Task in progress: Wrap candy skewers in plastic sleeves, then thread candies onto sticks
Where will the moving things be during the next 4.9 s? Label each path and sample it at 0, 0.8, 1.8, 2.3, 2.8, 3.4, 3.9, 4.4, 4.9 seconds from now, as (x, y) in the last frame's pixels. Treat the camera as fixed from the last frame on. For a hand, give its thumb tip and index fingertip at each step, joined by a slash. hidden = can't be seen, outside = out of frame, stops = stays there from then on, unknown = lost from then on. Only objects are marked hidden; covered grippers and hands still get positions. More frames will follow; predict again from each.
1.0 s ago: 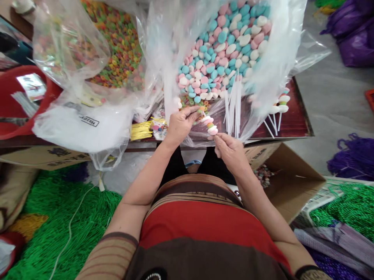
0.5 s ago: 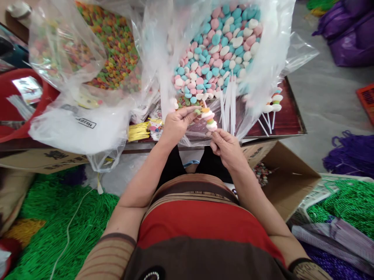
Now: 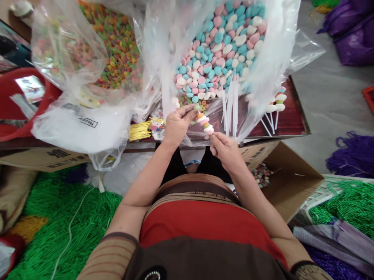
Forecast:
candy skewer on white stick: (206, 126) (221, 118) (224, 114) (215, 95) (214, 98) (208, 121) (204, 129) stops
green and orange gummy ring: (198, 110) (222, 106) (222, 101) (213, 80) (214, 82) (203, 107) (198, 118) (199, 119) (202, 117)
blue and white marshmallow: hidden hidden hidden (205, 111) (202, 112) (194, 111) (196, 109) (195, 111) (201, 111)
left hand: (201, 108)/(197, 106) (198, 103)/(203, 103) (188, 96)/(190, 95) (203, 105)/(197, 108) (208, 109)/(203, 109) (197, 103)/(192, 108) (190, 104)/(196, 100) (196, 108)/(196, 103) (197, 112)/(200, 108)
right hand: (209, 133)/(204, 140) (216, 126)/(213, 134) (220, 122)/(218, 129) (206, 105)/(207, 111) (204, 107)/(206, 112) (209, 129)/(204, 136) (207, 137)/(200, 142) (207, 138)/(201, 143) (205, 137)/(197, 142)

